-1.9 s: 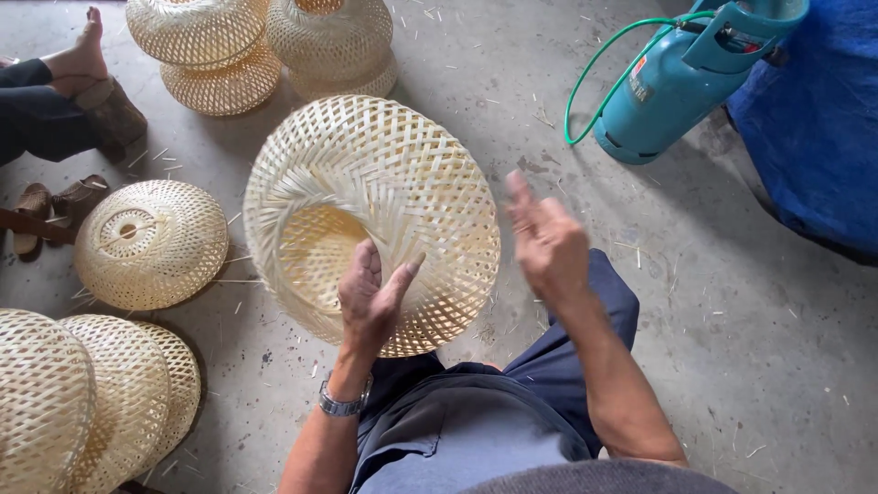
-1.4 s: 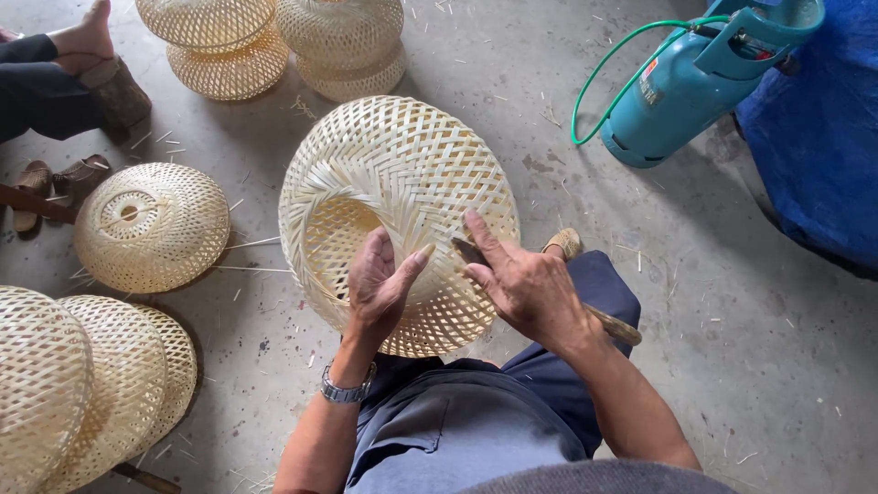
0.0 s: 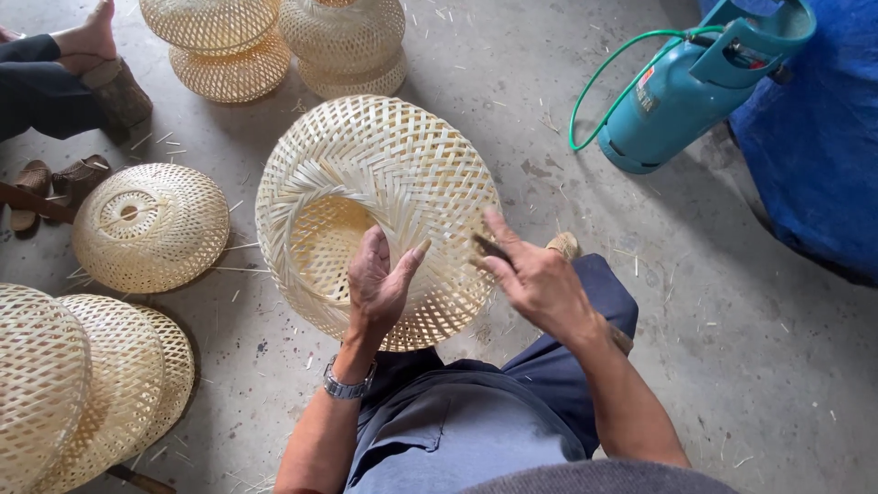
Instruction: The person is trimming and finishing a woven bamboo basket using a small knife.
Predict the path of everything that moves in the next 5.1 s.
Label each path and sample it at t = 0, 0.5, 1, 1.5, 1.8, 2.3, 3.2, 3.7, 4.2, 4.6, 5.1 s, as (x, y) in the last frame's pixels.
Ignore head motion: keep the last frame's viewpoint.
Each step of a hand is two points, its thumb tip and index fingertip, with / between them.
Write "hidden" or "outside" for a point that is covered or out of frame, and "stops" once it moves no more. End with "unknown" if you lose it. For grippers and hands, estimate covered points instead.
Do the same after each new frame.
woven bamboo basket: (379, 222) (366, 209) (387, 226) (398, 221) (396, 223) (401, 222) (406, 224) (413, 217) (414, 218) (396, 223) (402, 223)
knife with wooden handle: (549, 290) (538, 291) (533, 291) (529, 291) (529, 293) (532, 297) (535, 299) (536, 294) (544, 266) (463, 253) (493, 278)
left hand: (421, 252)/(409, 224) (427, 254)/(409, 225) (420, 256)/(407, 225) (409, 253)/(404, 229) (376, 226)/(385, 221) (353, 216)/(367, 211) (377, 241)/(381, 232) (386, 290)/(367, 249) (426, 295)/(414, 272) (448, 296)/(442, 279) (439, 280)/(426, 253)
right hand: (489, 259)/(494, 206) (457, 267)/(454, 213) (523, 211)/(528, 176) (485, 263)/(500, 213) (484, 270)/(493, 221) (489, 270)/(497, 224) (491, 271)/(494, 234) (498, 263)/(502, 226) (507, 262)/(536, 219) (438, 259)/(459, 260) (457, 276)/(458, 278)

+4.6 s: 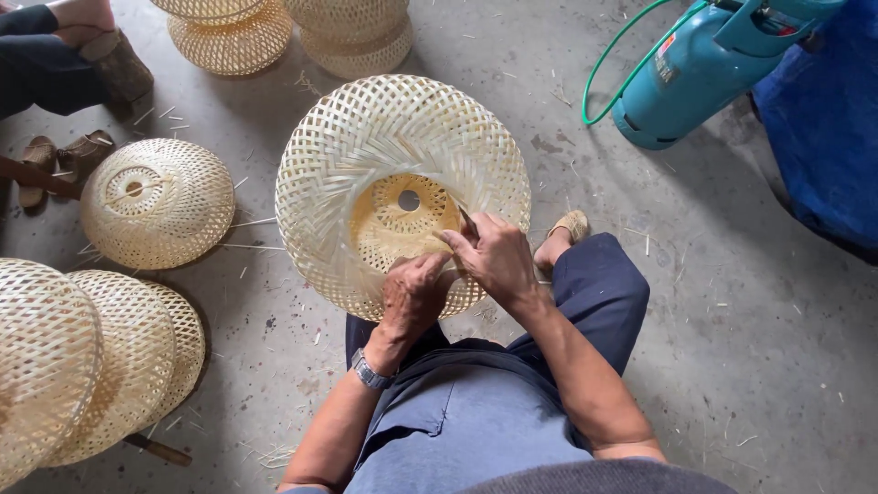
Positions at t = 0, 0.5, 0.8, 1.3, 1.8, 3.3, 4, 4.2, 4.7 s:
knife with wooden handle: (473, 229) (504, 255) (512, 264) (528, 281) (526, 284) (556, 263) (536, 266) (537, 265) (559, 254)
left hand: (457, 273)/(451, 255) (448, 257)/(435, 229) (445, 255)/(433, 229) (442, 257)/(434, 227) (436, 256)/(433, 224) (444, 268)/(439, 237) (442, 265)/(438, 234) (444, 264)/(438, 234) (425, 279)/(420, 250)
right hand: (447, 235)/(469, 236) (467, 252)/(467, 254) (490, 251)/(490, 214) (462, 265)/(461, 213) (455, 263)/(438, 232) (477, 242)/(459, 214) (462, 232)/(456, 202) (465, 232)/(456, 201) (536, 202)/(516, 200)

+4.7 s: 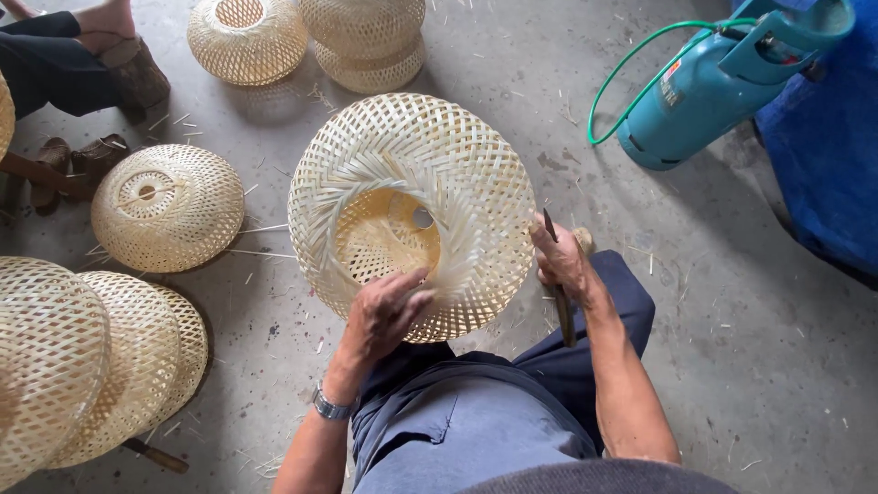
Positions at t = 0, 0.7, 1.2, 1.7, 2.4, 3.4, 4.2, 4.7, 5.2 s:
woven bamboo basket: (412, 217) (427, 210) (401, 198) (389, 209) (387, 211) (420, 201) (406, 196) stops
knife with wooden handle: (560, 277) (558, 281) (556, 285) (543, 283) (543, 286) hidden hidden (510, 261) (525, 323)
left hand: (430, 300)/(424, 271) (436, 227)/(429, 186) (459, 253)/(415, 199) (454, 259)/(413, 207) (448, 266)/(414, 210) (432, 242)/(427, 226) (439, 263)/(422, 225) (420, 226)/(395, 195) (384, 214)/(377, 184)
right hand: (537, 226)/(518, 225) (557, 254)/(564, 225) (477, 262)/(482, 203) (465, 256)/(457, 220) (466, 263)/(456, 223) (499, 278)/(531, 233) (481, 245)/(533, 191) (468, 268)/(514, 201) (516, 276)/(500, 274)

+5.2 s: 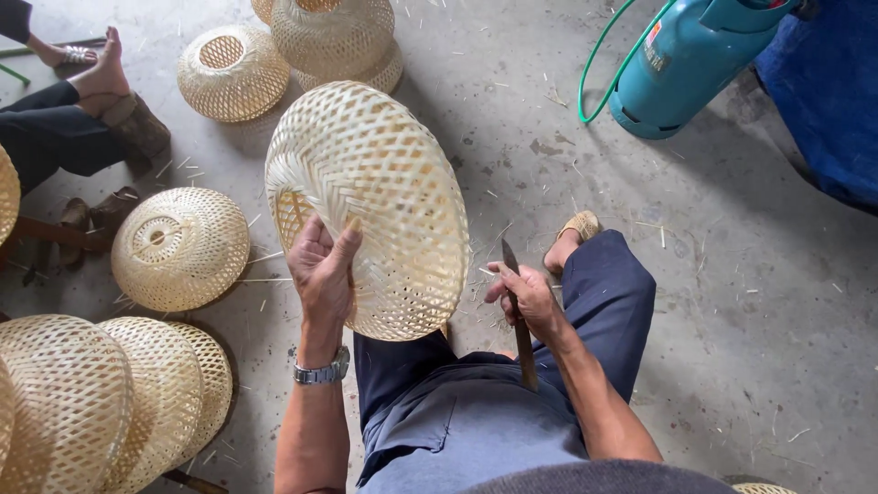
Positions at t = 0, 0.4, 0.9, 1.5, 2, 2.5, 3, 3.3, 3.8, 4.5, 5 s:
woven bamboo basket: (368, 211) (364, 195) (368, 196) (346, 205) (326, 211) (334, 218) (327, 216) (351, 212) (359, 209) (378, 219) (373, 226)
knife with wooden handle: (520, 314) (508, 275) (509, 279) (480, 229) (462, 252) (458, 255) (515, 283) (470, 224) (494, 252) (526, 286) (518, 255)
left hand: (351, 228)/(343, 199) (392, 250)/(377, 213) (384, 259)/(390, 238) (396, 235)/(382, 212) (392, 241)/(371, 212) (398, 245)/(383, 228) (387, 246)/(373, 228) (396, 252)/(386, 235) (412, 260)/(400, 235) (426, 284)/(416, 273) (418, 248)/(406, 232)
right hand: (504, 268)/(490, 267) (462, 257)/(483, 196) (471, 273)/(485, 229) (480, 244)/(479, 205) (440, 253)/(452, 190) (441, 254)/(430, 212) (479, 232)/(487, 197) (462, 240)/(466, 197) (485, 225)/(503, 175) (474, 270)/(487, 216) (516, 265)/(514, 216)

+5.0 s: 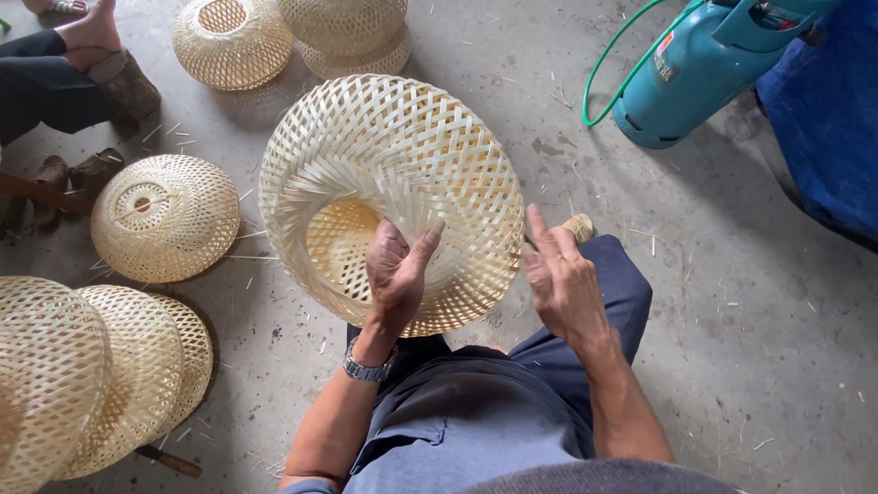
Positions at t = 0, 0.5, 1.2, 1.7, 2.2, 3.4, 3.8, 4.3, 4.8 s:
woven bamboo basket: (391, 204) (387, 198) (390, 203) (391, 201) (378, 190) (363, 189) (371, 194) (391, 190) (370, 166)
knife with wooden handle: (535, 247) (573, 266) (576, 275) (561, 303) (560, 304) (569, 278) (534, 270) (517, 249) (569, 270)
left hand: (436, 231)/(424, 214) (444, 241)/(435, 220) (445, 241)/(430, 235) (433, 237)/(427, 216) (451, 250)/(438, 214) (441, 280)/(427, 250) (435, 291)/(428, 265) (405, 211)/(379, 181) (412, 220)/(377, 177)
right hand: (532, 257)/(535, 207) (483, 256)/(486, 190) (480, 260)/(463, 218) (477, 297)/(455, 263) (480, 290)/(478, 224) (555, 194)/(554, 168) (484, 243)/(504, 188) (500, 259)/(513, 215) (494, 241)/(510, 188)

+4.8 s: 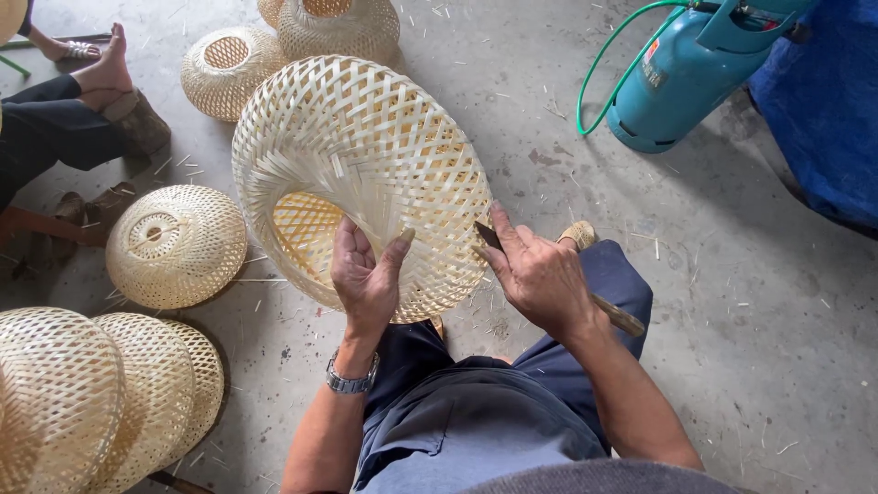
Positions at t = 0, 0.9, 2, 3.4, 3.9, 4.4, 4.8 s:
woven bamboo basket: (362, 189) (351, 195) (383, 216) (383, 187) (386, 188) (411, 213) (399, 195)
knife with wooden handle: (558, 279) (495, 249) (552, 284) (506, 246) (489, 265) (570, 271) (539, 220)
left hand: (404, 238)/(370, 200) (388, 256)/(357, 221) (374, 234)/(367, 205) (324, 216)/(335, 199) (332, 216)/(344, 200) (346, 204)/(365, 190) (323, 202)/(347, 184)
right hand: (484, 254)/(496, 203) (479, 248)/(493, 196) (487, 263)/(478, 225) (498, 257)/(502, 219) (464, 269)/(462, 212) (488, 261)/(470, 231) (530, 230)/(543, 180)

